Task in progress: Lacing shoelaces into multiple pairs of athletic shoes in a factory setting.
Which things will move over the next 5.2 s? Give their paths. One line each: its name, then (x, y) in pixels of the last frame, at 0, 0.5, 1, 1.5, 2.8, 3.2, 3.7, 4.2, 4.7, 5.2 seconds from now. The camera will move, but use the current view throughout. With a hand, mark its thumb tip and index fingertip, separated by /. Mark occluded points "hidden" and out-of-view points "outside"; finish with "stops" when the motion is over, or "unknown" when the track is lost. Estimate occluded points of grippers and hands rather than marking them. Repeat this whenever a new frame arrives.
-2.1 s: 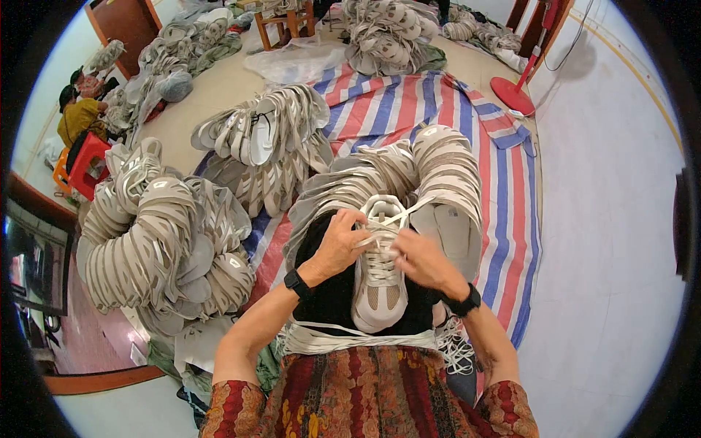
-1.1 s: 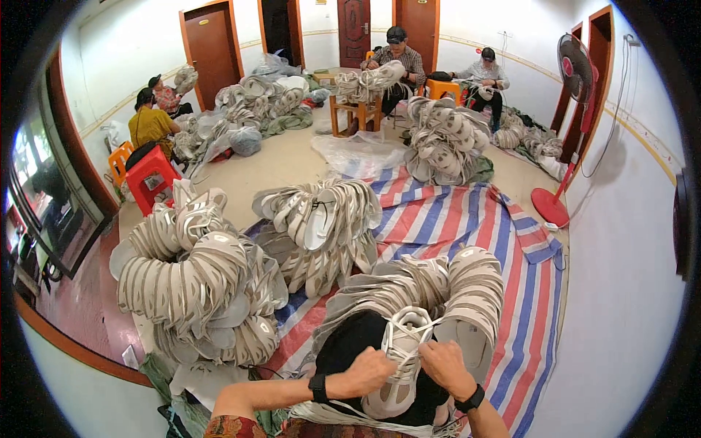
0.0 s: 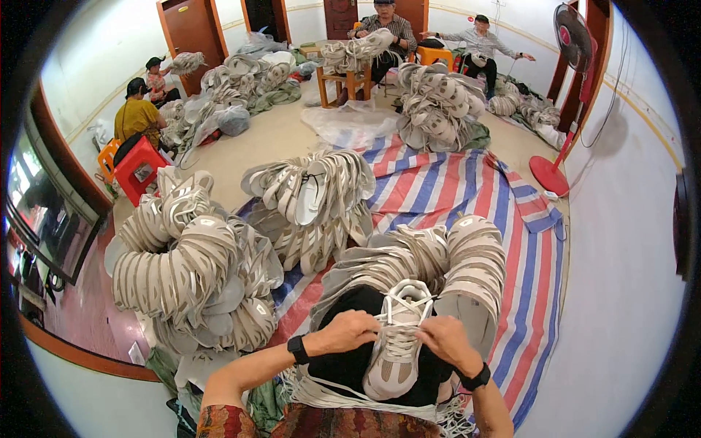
beige sneaker upper with white laces: (396, 343) (395, 342) (395, 338) (396, 335) (422, 339) (412, 351) (414, 338) (416, 342) (458, 333) (464, 320)
strung bundle of nested shoe uppers: (433, 257) (433, 257) (433, 257) (433, 257) (433, 257) (447, 253) (445, 258) (445, 256) (437, 245) (441, 248)
white shoelace: (402, 325) (401, 324) (404, 323) (415, 324) (446, 335) (433, 347) hidden hidden hidden hidden
left hand: (376, 337)/(378, 331) (388, 299)/(393, 286) (413, 279)/(407, 288) (418, 288)/(408, 280) (416, 266)/(401, 276) (453, 300)/(472, 257) (450, 306)/(474, 280) (453, 288)/(467, 275) (441, 274)/(445, 256) (437, 277)/(434, 264)
right hand: (417, 335)/(426, 334) (421, 334)/(422, 332) (435, 323)/(433, 319) (444, 323)/(445, 316) (428, 301)/(430, 306) (411, 310)/(423, 311) (404, 320)/(415, 318) (403, 329)/(420, 328) (469, 300)/(469, 306) (429, 351)/(433, 338)

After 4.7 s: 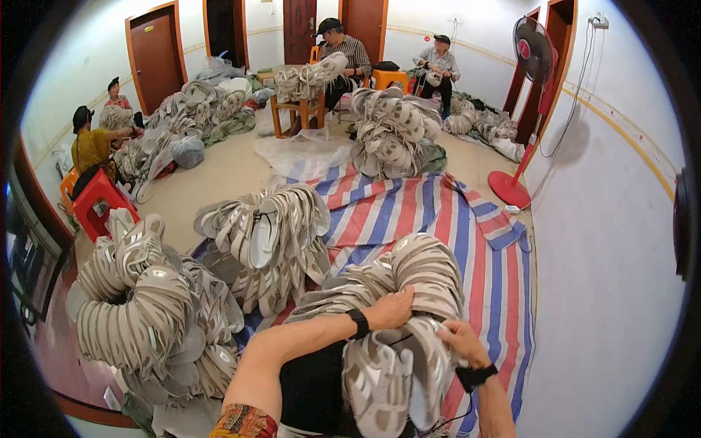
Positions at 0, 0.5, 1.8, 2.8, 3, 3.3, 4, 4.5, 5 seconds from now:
beige sneaker upper: (378, 389) (376, 386) (396, 376) (362, 357) (367, 356) (382, 359) (422, 347) (391, 374) (369, 382)
beige sneaker upper: hidden hidden (358, 387) (358, 387) (358, 387) (323, 361) (368, 392) (350, 403) (338, 409)
strung bundle of nested shoe uppers: (400, 279) (406, 283) (398, 299) stops
left hand: (405, 310)/(408, 293) (401, 314)/(397, 301) (412, 361)/(431, 345) (344, 360)/(349, 333) (336, 369)/(328, 356) (385, 388)/(383, 369) (373, 370)/(380, 358) (337, 366)/(338, 349) (339, 377)/(343, 353)
right hand: (437, 334)/(438, 340) (401, 390)/(403, 378) (432, 395)/(437, 394) (382, 330)/(392, 343) (388, 329)/(400, 339) (405, 329)/(418, 328) (430, 321)/(420, 316) (411, 331)/(399, 337) (380, 340)/(391, 334)

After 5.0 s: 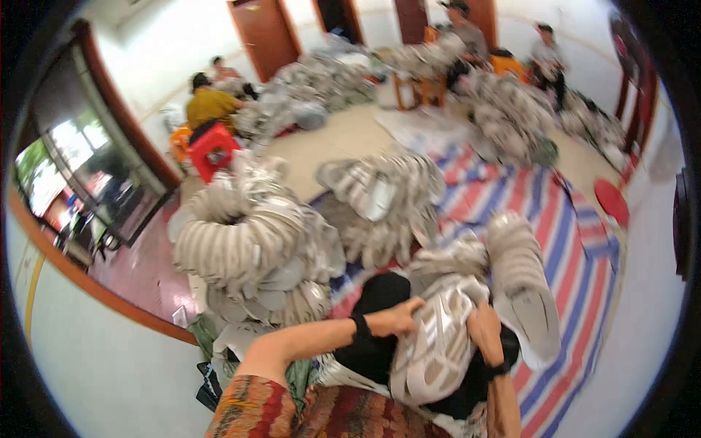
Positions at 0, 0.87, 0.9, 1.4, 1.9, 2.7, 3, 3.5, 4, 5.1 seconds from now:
beige sneaker upper: (440, 345) (430, 356) (430, 356) (437, 346) (428, 351) (428, 346) (433, 347) (425, 350) (433, 341) (433, 341)
white shoelace: hidden hidden hidden hidden hidden hidden hidden hidden (426, 411) (503, 414)
left hand: (416, 330)/(426, 310) (441, 309)/(446, 301) (437, 310)/(444, 303) (443, 301)/(449, 289) (427, 295)/(436, 289) (445, 302)/(444, 295) (453, 309)/(450, 300) (443, 309)/(442, 298) (422, 362)/(423, 357) (414, 414)/(412, 424)
right hand: (464, 302)/(475, 302) (463, 320)/(468, 317) (462, 323)/(468, 318) (483, 293)/(466, 301) (453, 297)/(455, 305) (463, 306)/(467, 302) (459, 316)/(472, 299) (421, 415)/(427, 406) (443, 416)/(442, 410) (616, 384)/(623, 376)

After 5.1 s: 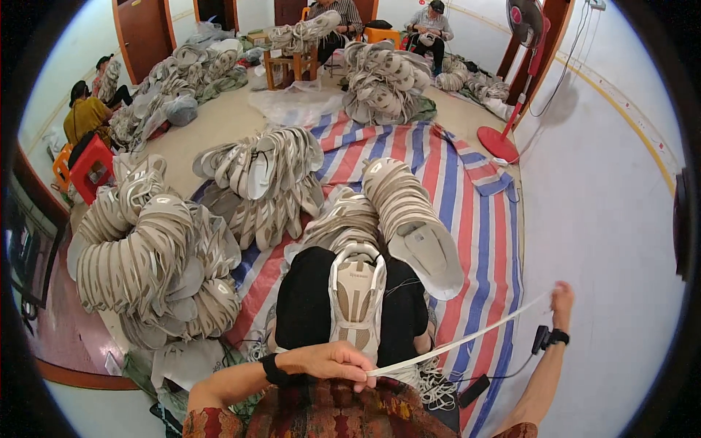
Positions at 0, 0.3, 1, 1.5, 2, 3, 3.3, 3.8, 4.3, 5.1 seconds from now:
white shoelace: (449, 346) (418, 329) (419, 310) (378, 330) (381, 296) (353, 324) (357, 323) (357, 323) (355, 324) (347, 325)
left hand: (366, 374)/(369, 385) (412, 323)/(413, 334) (322, 334)/(331, 345) (385, 336)/(379, 332) (348, 287)/(349, 254) (332, 317)/(331, 323) (347, 318)/(341, 319) (348, 318)/(341, 321) (343, 320)/(340, 323) (329, 319)/(319, 321)
right hand: (549, 291)/(552, 283) (409, 312)/(398, 311) (516, 277)/(515, 284) (379, 327)/(372, 310) (388, 299)/(382, 295) (375, 324)/(375, 323) (373, 323)/(374, 322) (368, 323)/(371, 323) (369, 324)/(369, 324) (361, 325)/(365, 323)

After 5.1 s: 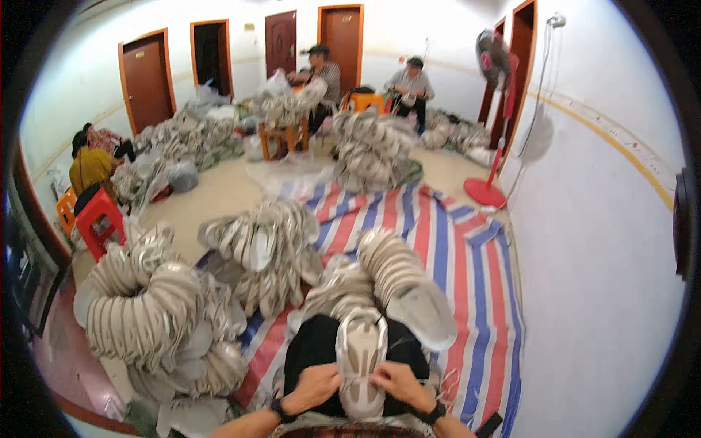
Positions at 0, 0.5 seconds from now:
white shoelace: (359, 379) (337, 374)
left hand: (341, 375)/(332, 376) (278, 360)/(277, 351)

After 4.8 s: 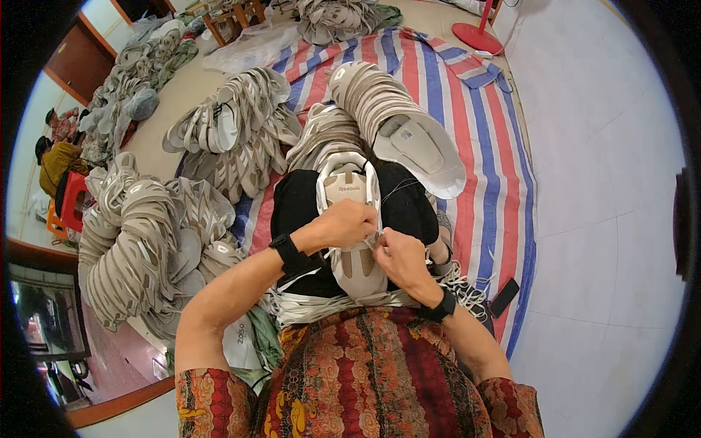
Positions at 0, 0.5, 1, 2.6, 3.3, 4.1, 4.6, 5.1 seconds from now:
beige sneaker upper: (353, 227) (353, 225) (356, 225) (352, 228) (378, 222) stops
white shoelace: (368, 241) (367, 240) (375, 233) (342, 244) (353, 252) (352, 247) (360, 247) (358, 234)
left hand: (369, 227)/(365, 227) (367, 228)/(364, 230) (372, 227)/(370, 227) (327, 168)/(326, 166) (348, 257)/(351, 261) (350, 244)/(347, 252) (358, 243)/(360, 252) (353, 247)/(354, 225)
right hand: (381, 242)/(383, 241) (376, 243)/(379, 245) (377, 242)/(380, 247) (373, 236)/(378, 222) (351, 224)/(354, 229) (362, 241)/(351, 244) (371, 245)/(358, 239) (365, 247)/(367, 239)

